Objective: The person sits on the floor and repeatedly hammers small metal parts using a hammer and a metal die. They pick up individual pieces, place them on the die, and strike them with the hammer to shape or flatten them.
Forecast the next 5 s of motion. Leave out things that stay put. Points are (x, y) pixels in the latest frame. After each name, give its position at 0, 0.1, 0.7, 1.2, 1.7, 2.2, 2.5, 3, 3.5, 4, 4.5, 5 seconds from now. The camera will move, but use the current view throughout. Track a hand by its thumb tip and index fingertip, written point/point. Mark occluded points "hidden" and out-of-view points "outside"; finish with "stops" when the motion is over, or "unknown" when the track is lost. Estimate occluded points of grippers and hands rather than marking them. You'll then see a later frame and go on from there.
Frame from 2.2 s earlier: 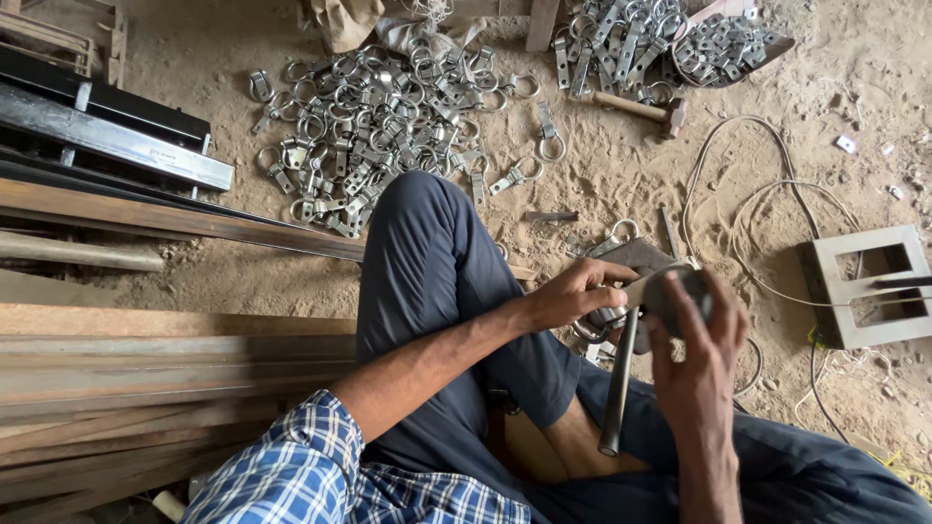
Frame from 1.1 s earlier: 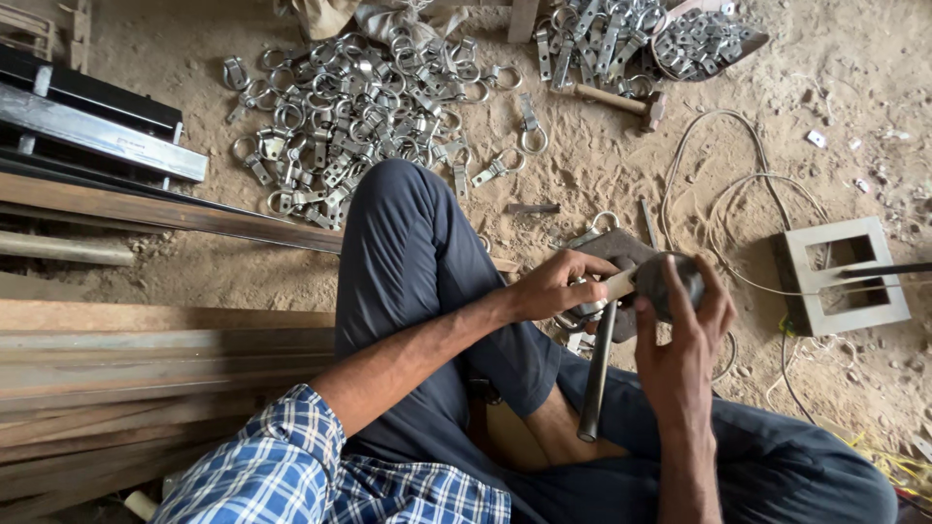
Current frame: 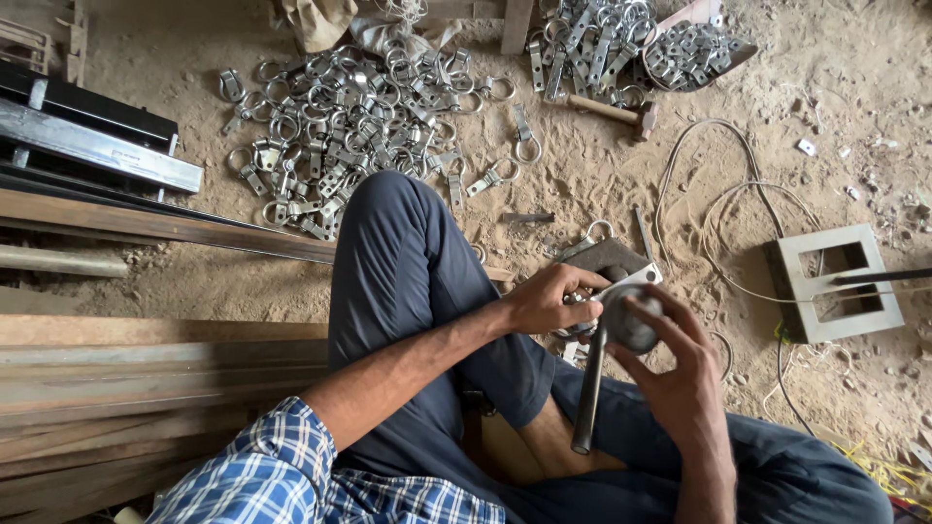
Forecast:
metal strap bracket with ring: (617, 290) (618, 293) (618, 296) (610, 299) (618, 307) (610, 302) (608, 301) (612, 314) (611, 311) (618, 280) (616, 265) (615, 262)
round grey grinding disc: (633, 319) (662, 311) (665, 309) (634, 321) (671, 301) (650, 291) (650, 284) (660, 301) (673, 306) (688, 298) (671, 297) (685, 306)
left hand: (598, 311)/(612, 288) (598, 314)/(612, 287) (598, 318)/(614, 296) (604, 320)/(625, 296) (601, 322)/(614, 302) (602, 308)/(612, 303) (598, 305)/(616, 293) (603, 322)/(621, 309) (599, 318)/(616, 307) (595, 284)/(612, 293) (599, 269)/(608, 273) (593, 265)/(608, 274)
right hand: (610, 350)/(631, 299) (622, 340)/(645, 293) (626, 335)/(653, 293) (615, 354)/(635, 305) (636, 326)/(658, 284) (627, 325)/(625, 284) (638, 329)/(642, 276) (665, 317)/(695, 288) (684, 319)/(712, 289) (685, 314)/(716, 310) (688, 322)/(690, 322) (691, 310)/(708, 328)

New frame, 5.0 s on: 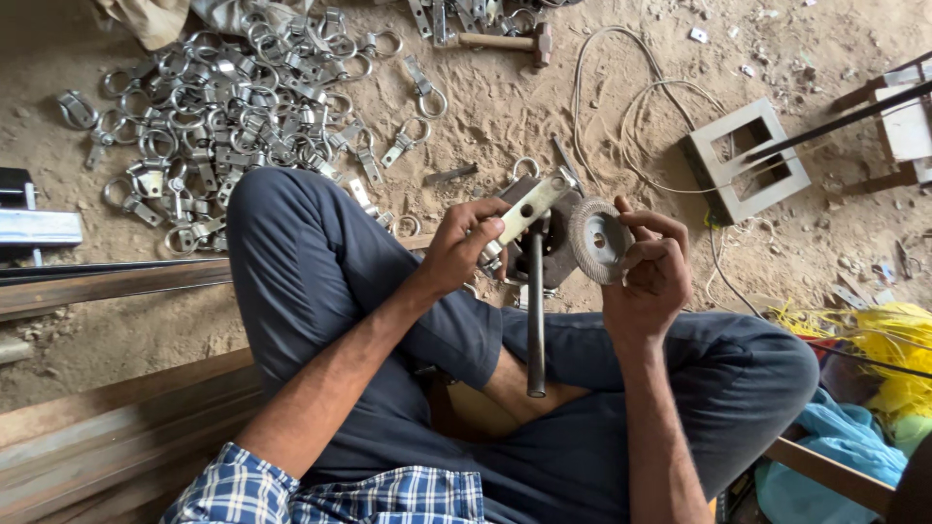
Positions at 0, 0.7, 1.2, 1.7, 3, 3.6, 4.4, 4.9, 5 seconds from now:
steel-handled hammer: (536, 298) (536, 298) (536, 298) (536, 298) (568, 243) (562, 233) (586, 197) (538, 234) (536, 234)
metal strap bracket with ring: (524, 213) (529, 213) (508, 191) (515, 199) (471, 167) (503, 203) (506, 204) (511, 207) (510, 210)
round grey grinding disc: (599, 240) (617, 242) (620, 244) (628, 194) stops
left hand: (503, 222)/(522, 227) (502, 227)/(520, 231) (494, 203)/(503, 218) (530, 235)/(527, 209) (481, 220)/(495, 168) (463, 247)/(467, 197) (472, 232)/(477, 191) (466, 230)/(475, 202) (468, 232)/(475, 200)
right hand: (604, 243)/(623, 258) (614, 241)/(642, 262) (640, 236)/(642, 232) (604, 245)/(585, 247) (560, 264)/(580, 221) (556, 256)/(567, 209) (577, 237)/(601, 193) (545, 274)/(552, 215) (544, 275)/(548, 216)

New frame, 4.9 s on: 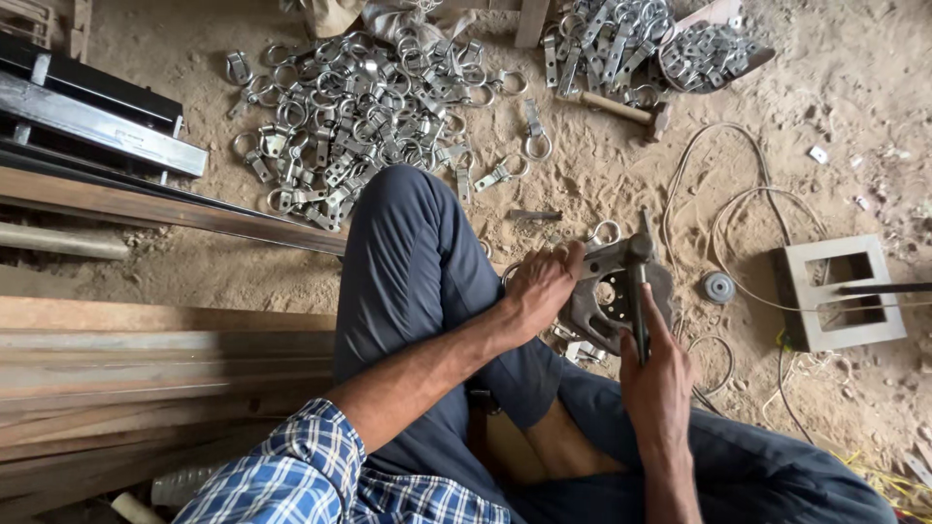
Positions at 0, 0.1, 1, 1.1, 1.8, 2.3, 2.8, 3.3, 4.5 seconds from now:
steel-handled hammer: (638, 295) (635, 294) (687, 288) (773, 290) (751, 275) (662, 285) (632, 290) (636, 283) (625, 297)
metal strap bracket with ring: (599, 262) (597, 265) (585, 248) (586, 250) (583, 249) (582, 247) (578, 250) (594, 257) (600, 261)
left hand: (549, 271)/(566, 248) (549, 272)/(566, 245) (527, 228)/(553, 207) (524, 227)/(551, 206) (520, 226)/(536, 217) (527, 230)/(539, 222) (519, 231)/(535, 221) (552, 243)/(559, 235) (545, 246)/(565, 232)
right hand: (625, 335)/(650, 282) (623, 336)/(646, 282) (670, 335)/(700, 299) (719, 348)/(777, 320) (708, 340)/(759, 308) (645, 335)/(671, 298) (628, 331)/(646, 290) (629, 326)/(654, 286) (608, 338)/(634, 301)

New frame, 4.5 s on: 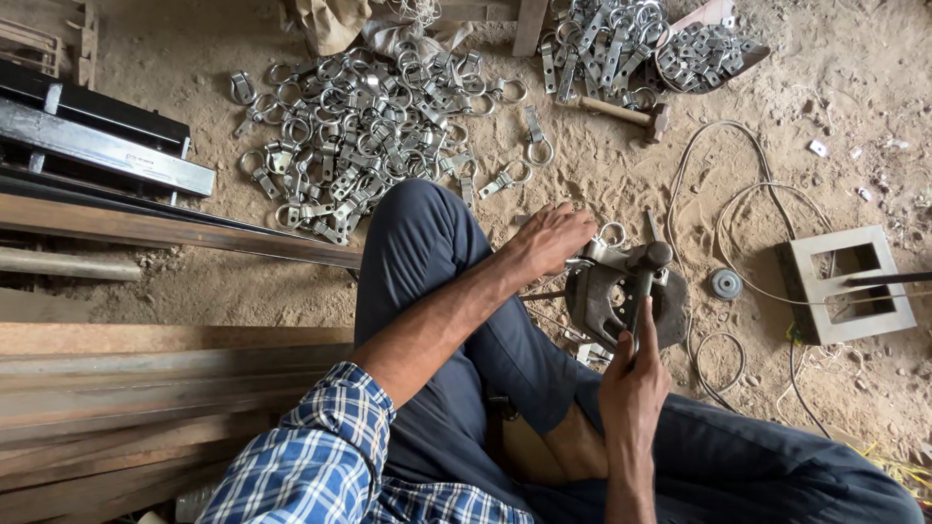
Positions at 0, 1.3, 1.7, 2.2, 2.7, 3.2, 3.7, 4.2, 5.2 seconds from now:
steel-handled hammer: (644, 294) (649, 302) (652, 303) (653, 302) (651, 300) (646, 302) (632, 283) (622, 280) (631, 294)
metal strap bracket with ring: (612, 258) (613, 257) (615, 257) (614, 257) (615, 255) (616, 256) (600, 255) (594, 239) (603, 250)
left hand: (556, 245)/(575, 230) (554, 251)/(578, 227) (556, 250)/(579, 228) (554, 253)/(582, 229) (563, 228)/(585, 225) (565, 237)/(587, 208) (542, 233)/(563, 213) (545, 241)/(576, 208) (553, 234)/(578, 204)
right hand: (628, 336)/(652, 298) (625, 341)/(660, 305) (624, 343)/(662, 307) (630, 341)/(664, 304) (630, 341)/(659, 304) (621, 344)/(654, 304) (616, 324)/(643, 285) (599, 329)/(627, 292) (617, 334)/(646, 295)

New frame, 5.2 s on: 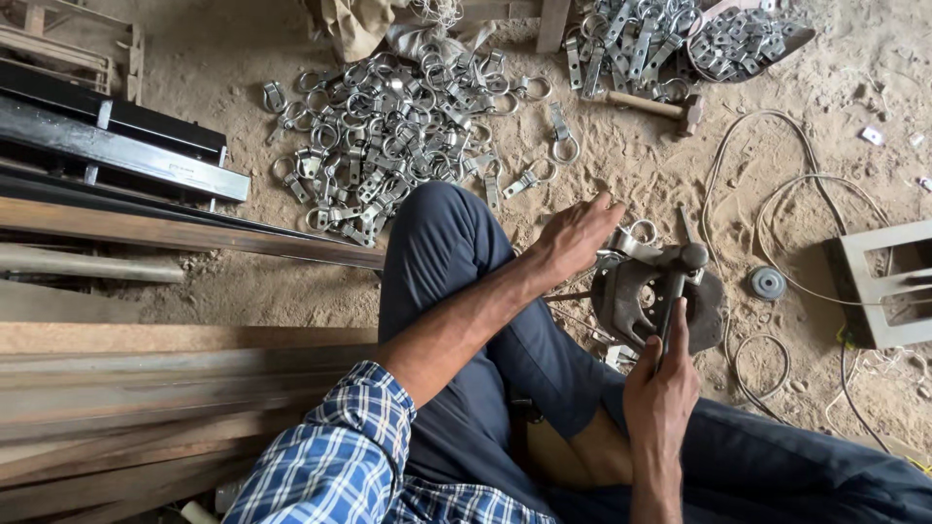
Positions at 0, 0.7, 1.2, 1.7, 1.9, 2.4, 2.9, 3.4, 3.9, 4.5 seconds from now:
steel-handled hammer: (671, 297) (682, 290) (679, 289) (674, 289) (677, 292) (712, 306) (681, 301) (724, 301) (683, 293) (666, 283)
right hand: (655, 338)/(687, 299) (662, 334)/(693, 295) (664, 329)/(695, 294) (651, 335)/(689, 292) (653, 337)/(692, 295) (685, 345)/(726, 312) (660, 346)/(694, 304) (688, 341)/(730, 308) (665, 333)/(700, 295) (648, 322)/(680, 282)

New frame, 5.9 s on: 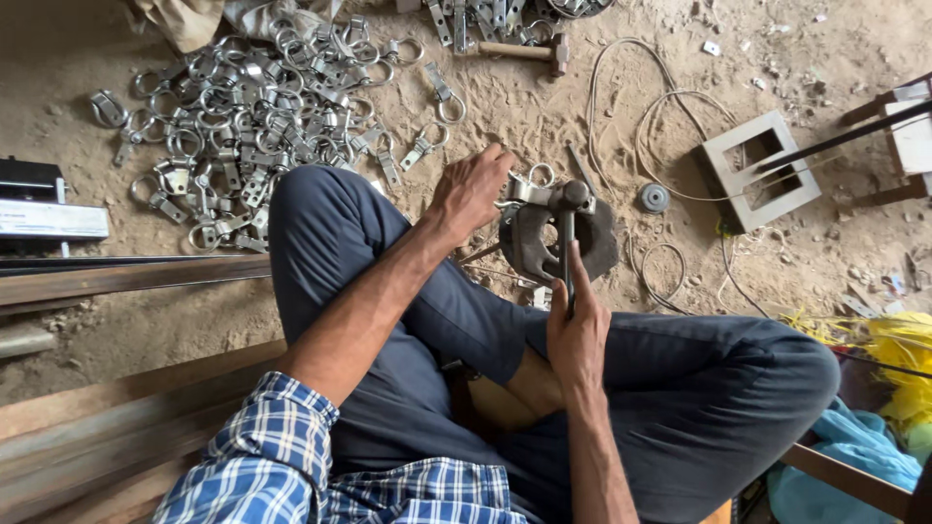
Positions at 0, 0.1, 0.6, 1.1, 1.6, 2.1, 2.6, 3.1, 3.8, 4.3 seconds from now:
steel-handled hammer: (566, 237) (582, 236) (570, 231) (563, 227) (554, 226) (550, 223) (567, 227) (559, 229) (584, 222) (627, 225)
left hand: (487, 188)/(500, 166) (487, 193)/(495, 170) (489, 186)/(503, 151) (494, 180)/(505, 163) (478, 175)/(491, 162) (489, 206)/(494, 164) (494, 207)/(500, 171) (492, 225)/(490, 180) (497, 216)/(499, 189) (488, 225)/(482, 190)
right hand: (560, 275)/(582, 232) (567, 276)/(598, 234) (559, 276)/(577, 233) (550, 274)/(568, 229) (547, 269)/(567, 227) (544, 267)/(562, 227) (553, 266)/(574, 226) (551, 274)/(569, 231) (567, 268)/(593, 231) (587, 276)/(633, 245)

